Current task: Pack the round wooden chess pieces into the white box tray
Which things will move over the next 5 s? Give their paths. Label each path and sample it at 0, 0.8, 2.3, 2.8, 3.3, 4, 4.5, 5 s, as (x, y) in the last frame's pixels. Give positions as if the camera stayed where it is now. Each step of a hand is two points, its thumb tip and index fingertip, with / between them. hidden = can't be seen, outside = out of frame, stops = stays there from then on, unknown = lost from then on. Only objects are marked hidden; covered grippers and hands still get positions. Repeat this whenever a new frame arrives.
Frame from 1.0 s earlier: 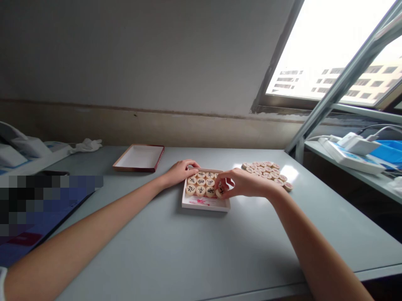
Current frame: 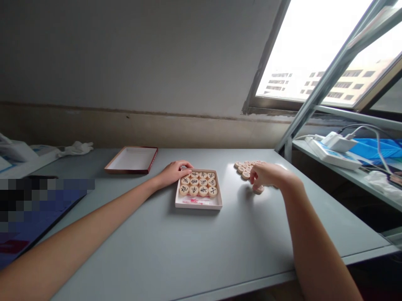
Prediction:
round wooden chess piece, black character: (254, 179) (199, 183) (181, 198) stops
round wooden chess piece, black character: hidden hidden hidden hidden (233, 174) (193, 201) stops
round wooden chess piece, black character: hidden hidden hidden hidden hidden hidden (240, 168) (220, 176)
right hand: (258, 188)/(253, 184) (203, 188)/(201, 184) (186, 199)/(180, 199) (227, 175)/(230, 174) (233, 176)/(235, 175) (204, 193)/(204, 196) (242, 169)/(244, 169) (221, 179)/(221, 176)

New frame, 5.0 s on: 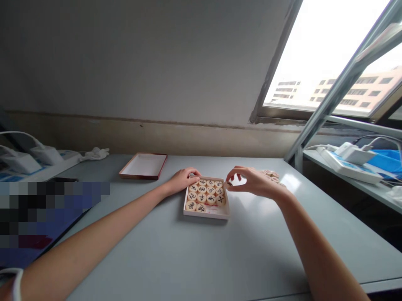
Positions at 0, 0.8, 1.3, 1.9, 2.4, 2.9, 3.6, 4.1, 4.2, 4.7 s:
round wooden chess piece, black character: (228, 185) (217, 209) stops
round wooden chess piece, black character: hidden hidden (237, 181) (220, 205) (219, 209) (230, 210) stops
round wooden chess piece, red character: hidden hidden hidden hidden hidden (258, 184) (235, 181) (199, 182) stops
right hand: (229, 188)/(228, 184) (245, 175)/(241, 165) (238, 180)/(236, 181) (226, 210)/(219, 208) (225, 211)/(225, 213) (259, 185)/(258, 182) (236, 183)/(237, 181) (229, 172)/(224, 168) (244, 171)/(241, 168) (253, 174)/(254, 180)

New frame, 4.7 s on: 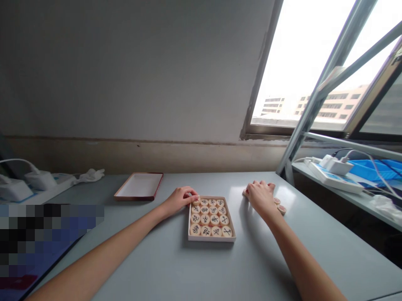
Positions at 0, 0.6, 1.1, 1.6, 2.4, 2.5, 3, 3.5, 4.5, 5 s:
round wooden chess piece, red character: (246, 193) (205, 200) stops
round wooden chess piece, red character: hidden hidden hidden (252, 191) (211, 200) stops
round wooden chess piece, red character: hidden hidden hidden hidden hidden hidden (248, 194) (224, 199) (221, 199) (220, 199)
right hand: (248, 190)/(250, 196) (206, 199)/(208, 197) (226, 189)/(224, 187) (254, 193)/(252, 192) (214, 202)/(210, 195) (213, 204)/(210, 194) (249, 195)/(250, 195) (227, 198)/(229, 198) unknown

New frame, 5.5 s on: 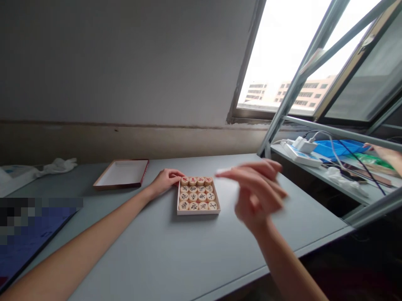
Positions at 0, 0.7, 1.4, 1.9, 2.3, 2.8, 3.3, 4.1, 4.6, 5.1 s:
round wooden chess piece, red character: hidden (192, 180) (187, 189) (186, 190) (185, 188) stops
round wooden chess piece, red character: hidden hidden hidden hidden hidden hidden (246, 182) (193, 186) stops
round wooden chess piece, red character: hidden hidden hidden hidden hidden hidden hidden (250, 186) (254, 186) (235, 199)
left hand: (184, 179)/(187, 180) (184, 178)/(187, 180) (184, 179)/(187, 180) (184, 179)/(187, 180) (184, 179)/(187, 180) (184, 179)/(186, 180) (180, 176)/(182, 168) (182, 182)/(185, 171) (181, 182)/(183, 167) (180, 182)/(182, 169)
right hand: (224, 165)/(224, 161) (193, 181)/(193, 178) (185, 190)/(187, 188) (185, 191)/(186, 190) (188, 190)/(192, 188) (239, 178)/(239, 173) (243, 180)/(243, 180) (196, 188)/(198, 186) (252, 190)/(249, 186) (234, 197)/(233, 196)

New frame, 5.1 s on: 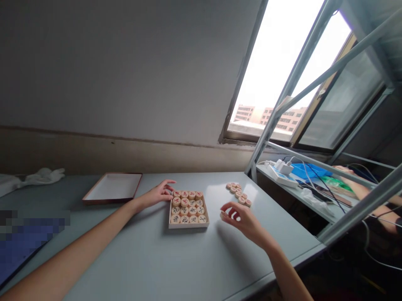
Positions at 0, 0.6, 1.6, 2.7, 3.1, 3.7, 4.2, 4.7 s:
round wooden chess piece, red character: (224, 215) (193, 201) stops
round wooden chess piece, red character: hidden hidden hidden hidden (243, 201) (241, 204) (201, 201) (200, 201)
right hand: (223, 213)/(222, 213) (196, 203)/(194, 197) (187, 202)/(191, 200) (204, 198)/(203, 200) (244, 200)/(242, 198) (241, 204)/(238, 203) (201, 202)/(200, 198) (218, 199)/(216, 194)

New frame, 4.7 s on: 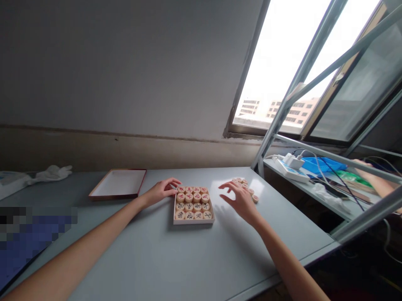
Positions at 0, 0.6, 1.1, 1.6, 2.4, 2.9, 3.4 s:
round wooden chess piece, red character: hidden (214, 208) (182, 205) stops
round wooden chess piece, red character: hidden hidden hidden (245, 193) (192, 205) (190, 206) (189, 207)
right hand: (223, 196)/(222, 190) (214, 211)/(215, 207) (187, 209)/(187, 202) (246, 196)/(242, 186) (193, 209)/(185, 203) (196, 207)/(188, 204) (251, 193)/(250, 193)

